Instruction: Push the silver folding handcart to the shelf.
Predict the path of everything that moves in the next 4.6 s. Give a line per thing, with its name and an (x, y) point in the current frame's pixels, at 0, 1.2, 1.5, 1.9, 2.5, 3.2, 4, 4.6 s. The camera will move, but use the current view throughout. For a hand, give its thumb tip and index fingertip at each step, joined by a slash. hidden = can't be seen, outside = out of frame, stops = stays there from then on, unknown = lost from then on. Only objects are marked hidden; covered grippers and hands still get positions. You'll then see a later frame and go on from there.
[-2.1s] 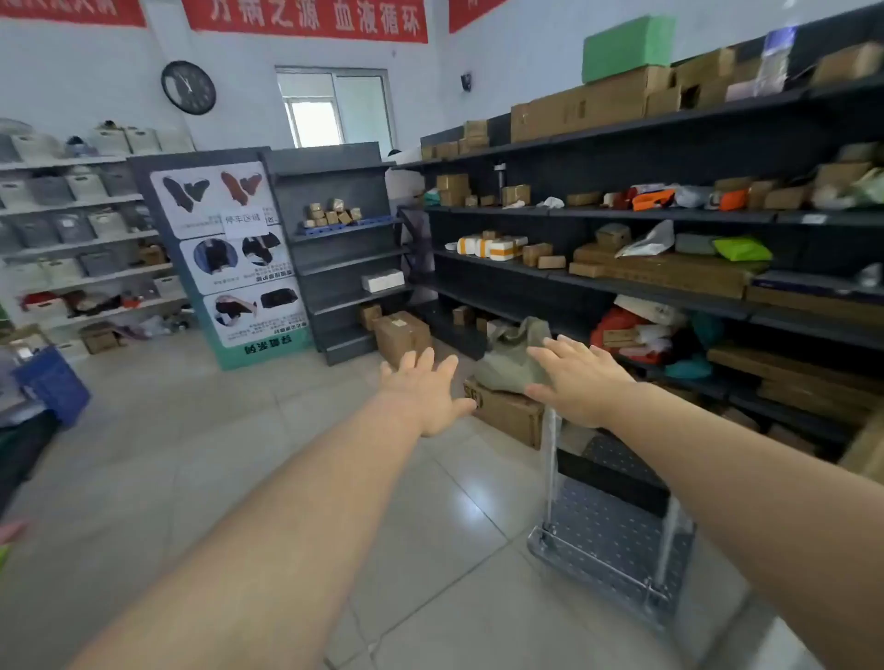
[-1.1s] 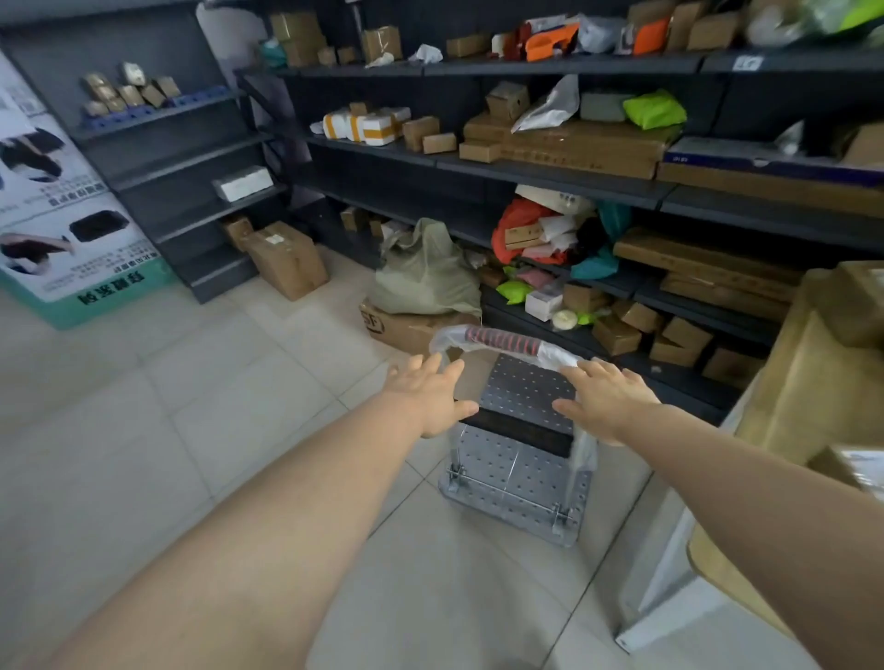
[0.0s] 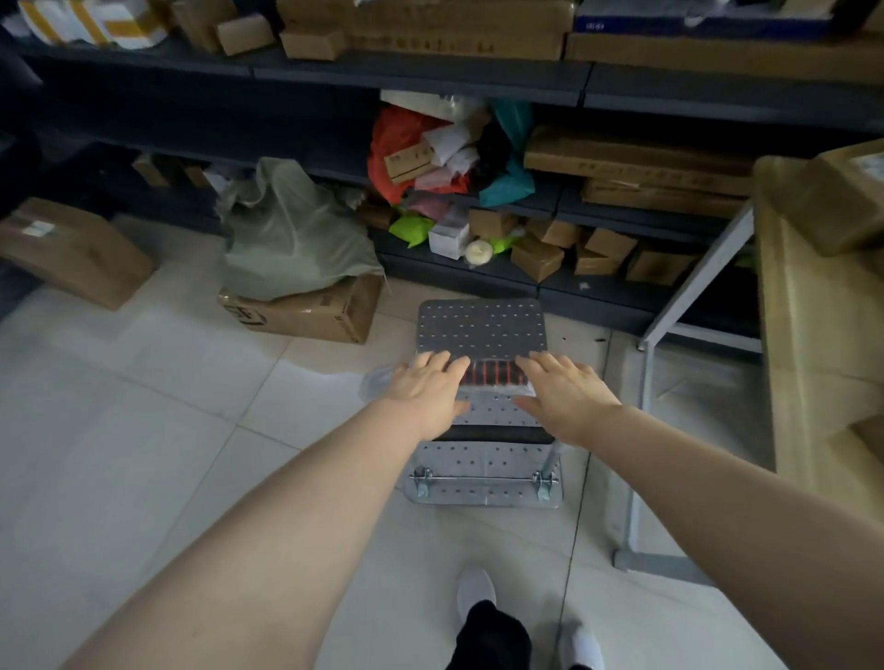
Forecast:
silver folding handcart: (483, 407) (497, 443) (488, 487) (442, 549) (383, 531) (358, 468) (317, 397) (260, 371)
left hand: (466, 397)/(465, 350) (503, 532)/(505, 495) (524, 618)/(517, 574) outside/(433, 632) (330, 629)/(321, 592) (305, 482)/(294, 464) (272, 340)/(261, 338) (192, 305)/(179, 306)
right hand: (514, 394)/(517, 354) (559, 525)/(546, 493) (578, 591)/(559, 557) (493, 626)/(471, 601) (380, 579)/(361, 559) (340, 444)/(323, 443) (293, 310)/(276, 311) (212, 280)/(198, 281)

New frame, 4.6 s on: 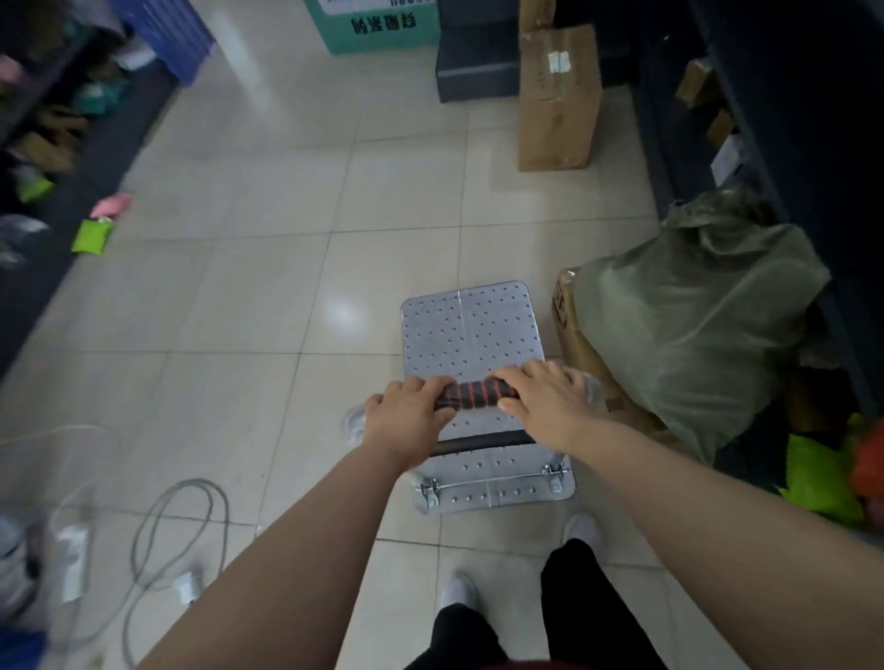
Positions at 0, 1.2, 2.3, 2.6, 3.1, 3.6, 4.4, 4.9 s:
silver folding handcart: (478, 397) (422, 142) (403, 0) outside outside outside outside outside
left hand: (450, 403)/(449, 377) (411, 156)/(412, 145) (415, 10)/(411, 10) outside outside outside outside outside
right hand: (500, 394)/(493, 376) (446, 149)/(439, 139) (436, 1)/(429, 0) outside outside outside outside outside

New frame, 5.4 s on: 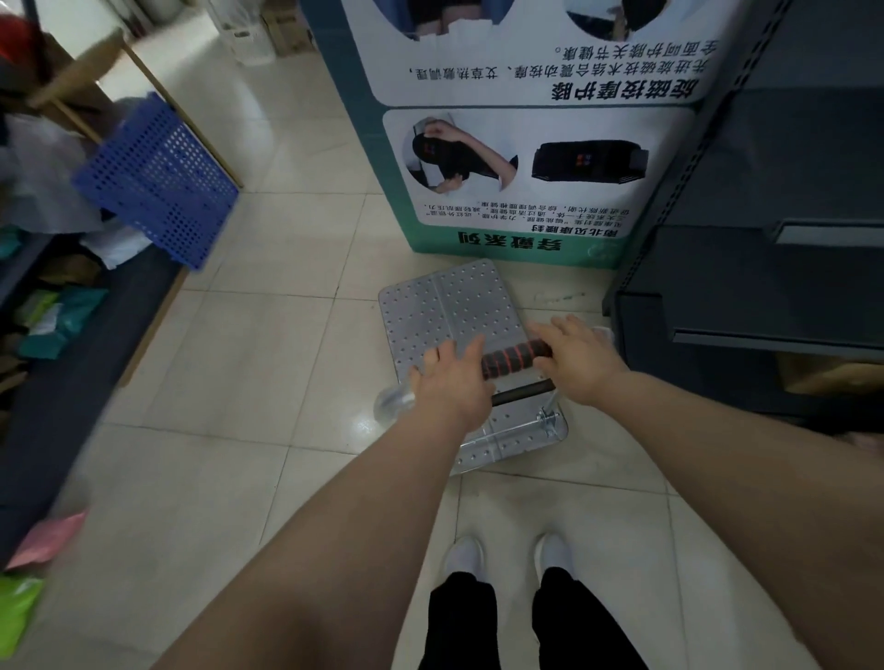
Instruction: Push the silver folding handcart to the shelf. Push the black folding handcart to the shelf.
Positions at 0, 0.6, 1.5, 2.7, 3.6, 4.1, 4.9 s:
left hand: (491, 380)/(480, 334) (640, 434)/(662, 392) outside unknown
right hand: (535, 355)/(527, 323) (714, 510)/(746, 470) unknown

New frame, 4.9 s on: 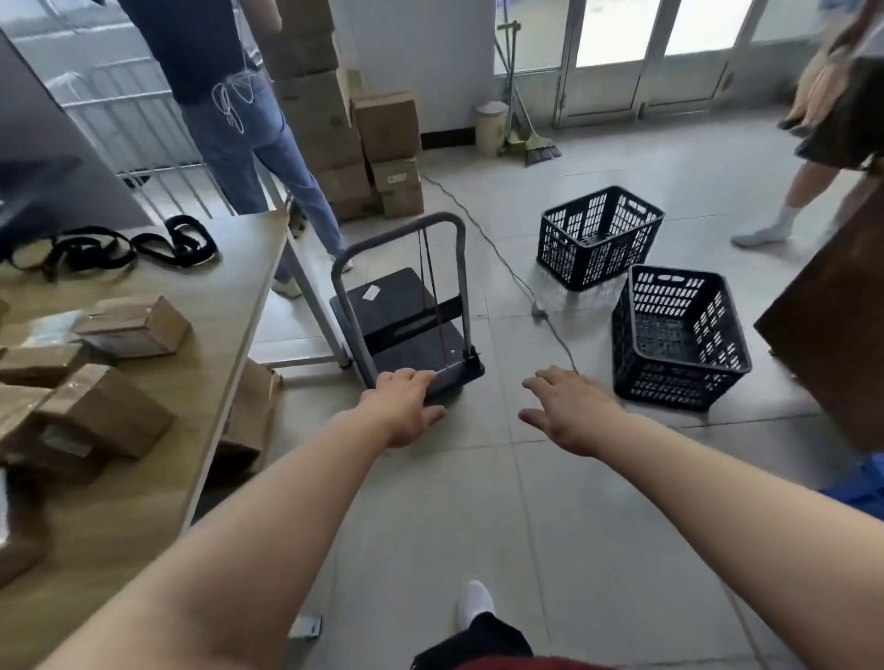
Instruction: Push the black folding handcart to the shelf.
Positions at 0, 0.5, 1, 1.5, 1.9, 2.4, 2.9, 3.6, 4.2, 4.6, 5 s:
black folding handcart: (406, 326) (406, 326) (406, 326) (406, 320) (414, 323) (445, 341) (466, 366) (462, 410) (484, 445) (503, 461) (513, 490)
left hand: (442, 402)/(431, 368) (411, 276)/(396, 260) (399, 223)/(380, 214) (389, 236)/(385, 238) (408, 239)/(404, 242) (470, 254)/(464, 257) (516, 283)/(507, 287) (547, 333)/(535, 339) (612, 343)/(595, 354) (644, 346)/(626, 363) (668, 372)/(651, 389)
right hand: (519, 405)/(523, 374) (469, 269)/(470, 256) (443, 216)/(437, 201) (428, 221)/(427, 222) (447, 220)/(446, 224) (507, 232)/(504, 235) (550, 256)/(541, 259) (566, 295)/(554, 300) (597, 296)/(581, 306) (616, 297)/(603, 308) (625, 320)/(612, 333)

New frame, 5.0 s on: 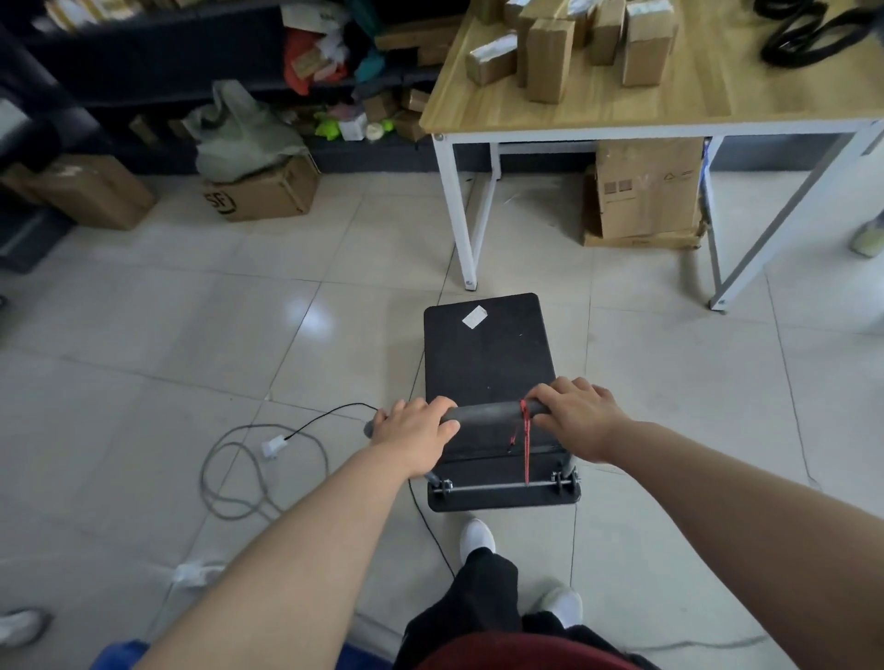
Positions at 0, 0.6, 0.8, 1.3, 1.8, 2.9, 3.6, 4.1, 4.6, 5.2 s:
black folding handcart: (493, 401) (427, 347) (407, 340) (404, 314) (431, 272) (323, 192) (234, 184) (184, 176) (140, 163) (65, 178)
left hand: (451, 416)/(450, 407) (416, 363)/(407, 361) (412, 353)/(403, 355) (386, 327)/(383, 328) (408, 292)/(401, 295) (309, 199)/(306, 209) (223, 185)/(221, 197) (166, 177)/(164, 189) (128, 163)/(129, 174) (55, 174)/(58, 185)
right hand: (534, 410)/(529, 400) (486, 341)/(480, 334) (477, 323)/(469, 318) (445, 297)/(429, 292) (453, 260)/(439, 261) (340, 173)/(329, 179) (247, 160)/(239, 167) (189, 156)/(182, 163) (147, 143)/(142, 151) (77, 156)/(73, 163)

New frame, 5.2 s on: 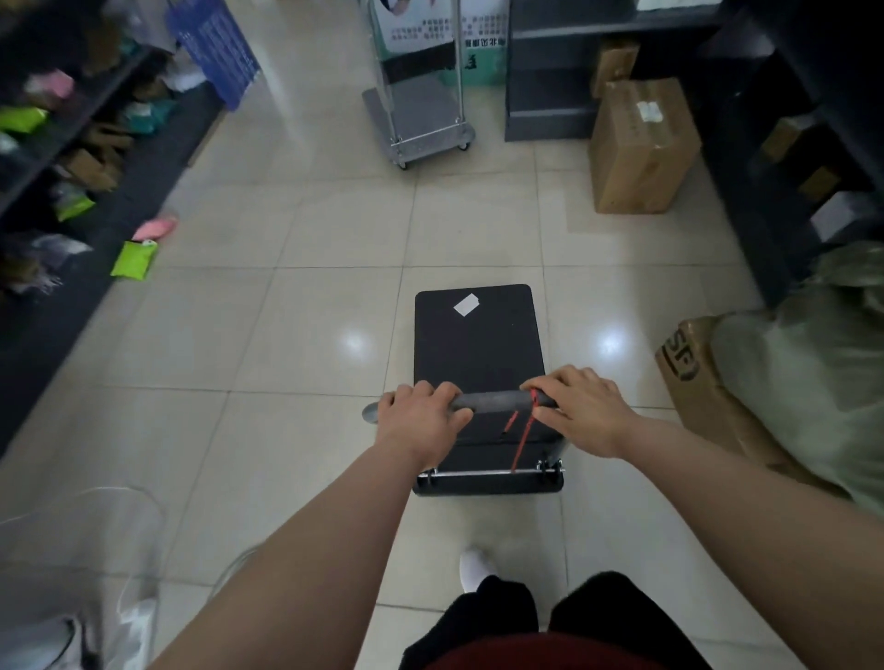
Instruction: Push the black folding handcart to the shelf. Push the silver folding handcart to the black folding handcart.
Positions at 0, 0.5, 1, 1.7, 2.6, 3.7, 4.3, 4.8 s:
black folding handcart: (482, 390) (443, 339) (415, 299) (381, 236) (345, 182) (336, 151) (333, 140) (333, 140)
left hand: (464, 404)/(454, 396) (411, 288)/(404, 289) (387, 209)/(381, 214) (331, 120)/(327, 127) (293, 49)/(290, 58) (278, 10)/(274, 10) outside outside
right hand: (535, 405)/(524, 385) (469, 278)/(459, 270) (433, 193)/(424, 189) (370, 108)/(363, 107) (322, 39)/(318, 40) (301, 10)/(300, 9) outside outside

